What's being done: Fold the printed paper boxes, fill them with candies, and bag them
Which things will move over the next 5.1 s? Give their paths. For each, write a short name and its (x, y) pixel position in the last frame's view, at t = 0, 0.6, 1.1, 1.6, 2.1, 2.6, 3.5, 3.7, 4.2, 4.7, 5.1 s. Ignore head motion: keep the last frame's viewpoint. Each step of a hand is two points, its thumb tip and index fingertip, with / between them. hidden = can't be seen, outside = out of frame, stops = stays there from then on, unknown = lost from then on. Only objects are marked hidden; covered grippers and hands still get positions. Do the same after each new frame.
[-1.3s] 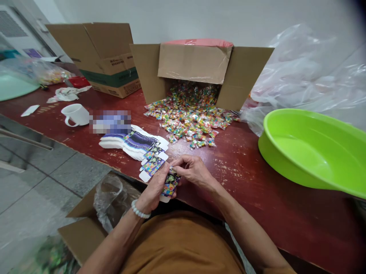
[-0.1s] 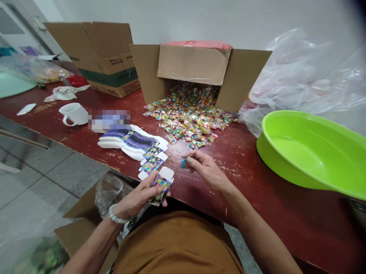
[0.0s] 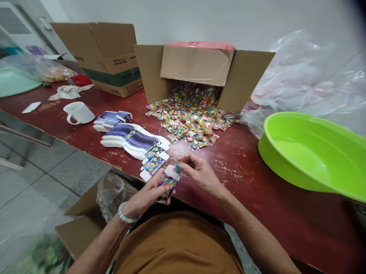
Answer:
printed paper candy box: (153, 165) (153, 165) (153, 165) (153, 165) (153, 165) (153, 165) (157, 177) (152, 188) (156, 183) (166, 172) (165, 187)
left hand: (173, 185)/(175, 175) (167, 168)/(177, 175) (169, 167)/(178, 172) (161, 162)/(178, 164) (162, 164)/(171, 163) (119, 190)/(115, 184) (155, 182)/(160, 173) (153, 189)/(168, 188) (169, 178)/(168, 180) (169, 174)/(157, 157) (165, 170)/(164, 170)
right hand: (179, 166)/(178, 164) (172, 172)/(171, 168) (170, 170)/(169, 169) (166, 170)/(168, 173) (164, 201)/(161, 170) (166, 173)/(168, 157) (162, 160)/(166, 158) (158, 163)/(161, 162) (161, 172)/(160, 173) (170, 163)/(171, 155) (168, 168)/(170, 163)

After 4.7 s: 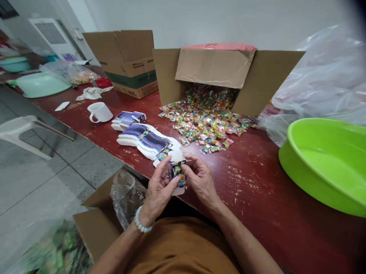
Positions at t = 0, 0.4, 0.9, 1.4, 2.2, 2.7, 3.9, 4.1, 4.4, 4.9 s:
printed paper candy box: (178, 174) (176, 190) (173, 187) (176, 185) (177, 186) (183, 190) (175, 186) (178, 189) (176, 191) (173, 189)
left hand: (182, 177)/(170, 158) (177, 172)/(176, 172) (171, 165)/(184, 174) (175, 168)/(186, 181) (176, 167)/(185, 167) (186, 184)/(184, 178) (175, 170)/(184, 174) (181, 172)/(187, 175) (174, 166)/(190, 170) (175, 167)/(186, 164)
right hand: (183, 166)/(184, 157) (180, 171)/(182, 165) (177, 173)/(176, 174) (178, 168)/(181, 170) (182, 172)/(180, 177) (205, 152)/(208, 144) (188, 168)/(187, 166) (181, 176)/(181, 171) (182, 177)/(180, 182) (181, 178)/(178, 182)

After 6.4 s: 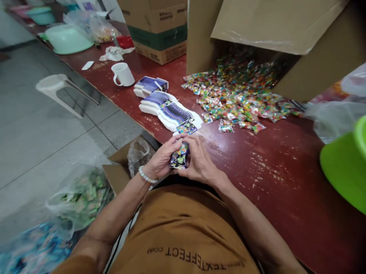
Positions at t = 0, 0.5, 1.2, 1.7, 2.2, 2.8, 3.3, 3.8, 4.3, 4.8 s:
printed paper candy box: (187, 128) (187, 128) (189, 133) (191, 153) (189, 150) (195, 156) (193, 158) (193, 154) (192, 155) (178, 180)
left hand: (184, 140)/(189, 135) (158, 144)/(157, 139) (186, 141)/(181, 133) (191, 158)/(202, 163) (201, 153)/(199, 153) (197, 147)/(194, 144) (195, 142)/(197, 143) (194, 136)/(203, 147) (196, 137)/(199, 137) (179, 180)/(182, 170)
right hand: (177, 169)/(180, 140) (186, 153)/(192, 133) (198, 127)/(199, 124) (192, 145)/(191, 126) (194, 142)/(193, 138) (201, 140)/(201, 145) (199, 142)/(197, 145) (198, 138)/(197, 142) (200, 142)/(195, 138) (224, 134)/(222, 132)

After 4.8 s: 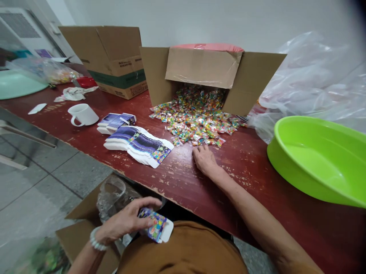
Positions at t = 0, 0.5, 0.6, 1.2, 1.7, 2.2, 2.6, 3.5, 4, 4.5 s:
printed paper candy box: (156, 225) (159, 192) (163, 191) (168, 194) (166, 192) (167, 196) (167, 197) (156, 191) hidden hidden
wrapped colorful candy: hidden (195, 160) (185, 167) (173, 178) hidden hidden hidden hidden hidden hidden
left hand: (156, 225)/(160, 209) (166, 195)/(168, 187) (173, 194)/(173, 183) (175, 191)/(178, 179) (170, 180)/(176, 178) (166, 172)/(179, 179) (167, 174)/(177, 172) (152, 172)/(161, 169) (120, 189)/(117, 180) (161, 163)/(153, 154)
right hand: (195, 156)/(193, 154) (192, 163)/(196, 161) (183, 170)/(186, 168) (177, 175)/(175, 162) (176, 173)/(177, 166) (173, 182)/(171, 185) (169, 186)/(172, 186) (158, 203)/(150, 177) (172, 168)/(172, 156) (164, 153)/(171, 146)

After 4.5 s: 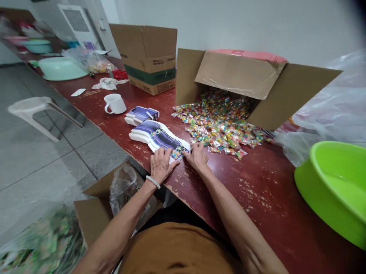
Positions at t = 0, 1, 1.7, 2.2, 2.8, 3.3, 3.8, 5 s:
printed paper candy box: (178, 153) (184, 185) (187, 184) (184, 195) (187, 192) (184, 190) (180, 181) (192, 193)
left hand: (179, 161)/(171, 151) (195, 195)/(194, 195) (188, 180)/(183, 168) (189, 180)/(185, 176) (183, 168)/(197, 171) (186, 166)/(192, 166) (187, 180)/(180, 172) (196, 192)/(192, 182)
right hand: (183, 151)/(189, 146) (195, 168)/(190, 163) (192, 173)/(191, 169) (190, 181)/(191, 178) (190, 177)/(191, 178) (191, 180)/(187, 176) (220, 142)/(218, 144) (211, 171)/(212, 177)

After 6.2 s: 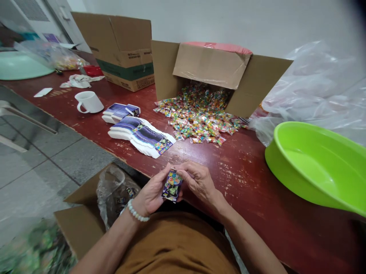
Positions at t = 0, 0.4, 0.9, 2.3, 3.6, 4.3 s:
printed paper candy box: (162, 145) (162, 145) (162, 145) (164, 146) (171, 171) (167, 179)
left hand: (174, 163)/(183, 170) (169, 160)/(181, 161) (172, 163)/(178, 162) (159, 152)/(153, 140) (173, 172)/(161, 155) (169, 165)/(171, 164)
right hand: (178, 172)/(175, 174) (174, 171)/(176, 171) (167, 197)/(169, 170) (173, 140)/(176, 141) (174, 161)/(178, 153) (175, 165)/(173, 167)

